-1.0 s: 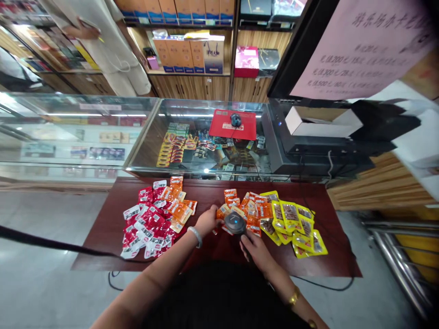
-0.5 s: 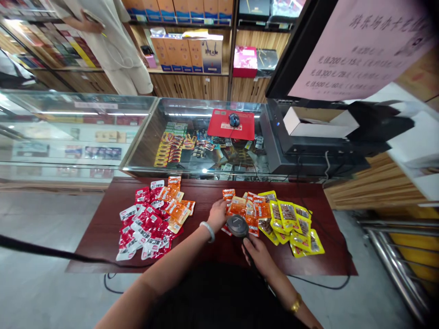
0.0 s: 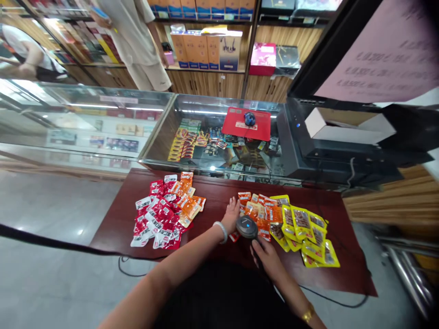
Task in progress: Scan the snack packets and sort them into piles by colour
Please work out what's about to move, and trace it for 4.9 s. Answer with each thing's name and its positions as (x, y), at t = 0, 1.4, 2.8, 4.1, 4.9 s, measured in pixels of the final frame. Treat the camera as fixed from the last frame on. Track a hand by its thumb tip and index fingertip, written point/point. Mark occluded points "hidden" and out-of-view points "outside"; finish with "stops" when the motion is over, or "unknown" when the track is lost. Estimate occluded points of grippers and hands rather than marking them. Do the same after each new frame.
grey handheld barcode scanner: (247, 228) (237, 228) (241, 226) (236, 231) (233, 231)
orange snack packet: (189, 212) (200, 204) hidden hidden hidden
orange snack packet: (198, 203) (198, 203) (215, 206) hidden hidden
orange snack packet: hidden hidden (189, 210) (203, 211) (236, 212)
left hand: (244, 219)/(238, 201) (196, 206)/(193, 204) (215, 201)/(212, 197) (204, 212)/(199, 208) (233, 204)/(230, 199)
right hand: (251, 240)/(249, 242) (242, 241)/(240, 241) (247, 239)/(243, 238) (242, 244)/(239, 244) (239, 244)/(236, 243)

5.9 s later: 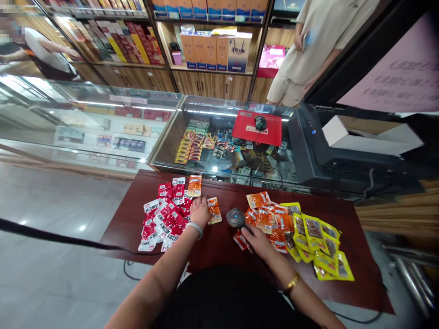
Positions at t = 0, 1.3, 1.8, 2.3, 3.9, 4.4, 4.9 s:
grey handheld barcode scanner: hidden (233, 228) (239, 223) (247, 229) (218, 238) (235, 229) (242, 214)
orange snack packet: (213, 210) (240, 205) (240, 205) hidden hidden hidden hidden
orange snack packet: (195, 186) (197, 184) (220, 198) (236, 206) (246, 204) stops
red and white snack packet: hidden hidden hidden hidden (181, 224) (226, 203) (230, 202)
left hand: (212, 212)/(206, 198) (200, 188)/(190, 180) (221, 196)/(220, 197) (238, 208)/(236, 206) (188, 226)/(185, 223) (232, 199)/(229, 200) (232, 203)/(230, 201)

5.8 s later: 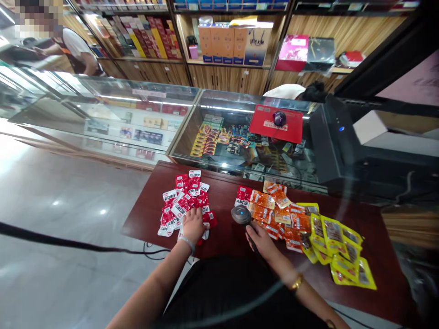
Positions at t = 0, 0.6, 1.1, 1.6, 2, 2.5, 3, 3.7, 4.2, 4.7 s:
grey handheld barcode scanner: (241, 215) (240, 223) (242, 222) (243, 217) (251, 216) (252, 219) (245, 220) (242, 225) stops
red and white snack packet: (204, 215) (214, 222) (222, 216) (233, 209) (242, 204) stops
red and white snack packet: hidden hidden (227, 234) (227, 234) (244, 244) (230, 217) (236, 220) hidden hidden hidden
red and white snack packet: hidden hidden hidden (202, 206) (202, 206) (202, 206) (202, 206) (218, 213) (228, 216) hidden
left hand: (206, 224)/(201, 211) (210, 218)/(209, 217) (215, 214)/(218, 214) unknown
right hand: (246, 225)/(246, 232) (245, 235)/(244, 239) (247, 234)/(246, 237) (249, 228)/(247, 233) (257, 228)/(257, 236) (256, 231)/(256, 237) (251, 231)/(251, 238) (247, 235)/(247, 239) (250, 238)/(248, 239) (249, 239)/(248, 242)

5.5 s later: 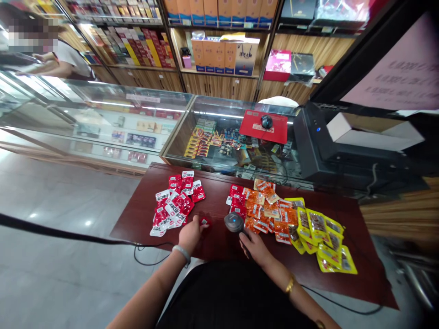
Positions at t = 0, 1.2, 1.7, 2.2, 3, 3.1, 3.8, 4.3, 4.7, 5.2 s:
red and white snack packet: (198, 191) (198, 189) (205, 195) (222, 206) (246, 206) stops
red and white snack packet: hidden hidden hidden hidden (175, 208) (173, 205) (223, 213) (231, 213) hidden hidden
red and white snack packet: hidden hidden hidden hidden hidden hidden (192, 212) (192, 212) (196, 213) (223, 209)
left hand: (205, 225)/(199, 223) (213, 200)/(203, 187) (210, 202)/(202, 194) (216, 206)/(215, 209) (205, 204)/(202, 198) (187, 204)/(178, 197) (222, 214)/(220, 210) (222, 214)/(220, 204) (195, 221)/(190, 212) (225, 216)/(222, 209)

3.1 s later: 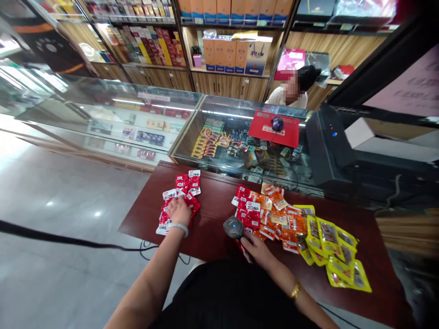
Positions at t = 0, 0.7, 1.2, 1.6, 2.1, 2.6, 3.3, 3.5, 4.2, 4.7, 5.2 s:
grey handheld barcode scanner: (237, 226) (243, 222) (245, 223) (240, 223) (243, 220) (247, 218) (239, 216) (240, 215) (241, 222) stops
red and white snack packet: (180, 205) (229, 216) (238, 217) hidden hidden hidden hidden hidden hidden hidden hidden
red and white snack packet: hidden (199, 214) (199, 214) (203, 215) (230, 213) (241, 215) hidden hidden hidden hidden hidden
red and white snack packet: (194, 178) (194, 178) (194, 178) (194, 178) (194, 178) (194, 178) (204, 183) (212, 193) (225, 201) (241, 202) hidden
left hand: (194, 204)/(185, 197) (228, 217)/(226, 212) (228, 217)/(226, 207) (201, 222)/(196, 212) (231, 218)/(228, 211) (245, 219)/(244, 211) (214, 202)/(206, 189) (221, 216)/(217, 202) (222, 202)/(219, 206) (239, 207)/(238, 210) (212, 203)/(204, 192)

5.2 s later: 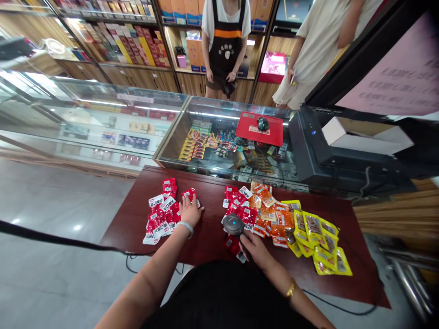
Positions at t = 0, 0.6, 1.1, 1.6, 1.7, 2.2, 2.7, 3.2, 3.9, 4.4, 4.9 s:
grey handheld barcode scanner: (233, 225) (233, 224) (234, 216) (233, 219) (230, 220) (223, 224) (225, 227) (226, 226) (223, 226) (223, 230) (221, 231)
red and white snack packet: (190, 197) (203, 201) (224, 214) (227, 213) hidden hidden hidden hidden hidden hidden hidden
red and white snack packet: hidden hidden (179, 214) (179, 214) (179, 214) (194, 210) (205, 211) (215, 209) (220, 211) (220, 211) hidden
red and white snack packet: hidden hidden hidden hidden hidden (179, 214) (179, 214) (179, 214) (185, 218) (209, 211) (220, 211)
left hand: (202, 206)/(194, 195) (203, 206)/(193, 197) (227, 222)/(223, 222) (224, 213)/(224, 209) (209, 209)/(204, 203) (200, 219)/(196, 208) (205, 213)/(200, 212) (216, 214)/(215, 213) (190, 211)/(187, 211) (204, 199)/(202, 206) (215, 203)/(214, 206)
right hand: (239, 235)/(237, 239) (240, 233)/(237, 237) (241, 226)/(241, 234) (238, 229)/(236, 234) (236, 230)/(235, 236) (229, 234)/(229, 239) (231, 237)/(231, 242) (232, 236)/(230, 242) (229, 235)/(227, 238) (230, 239)/(228, 242) (227, 240)/(226, 243)

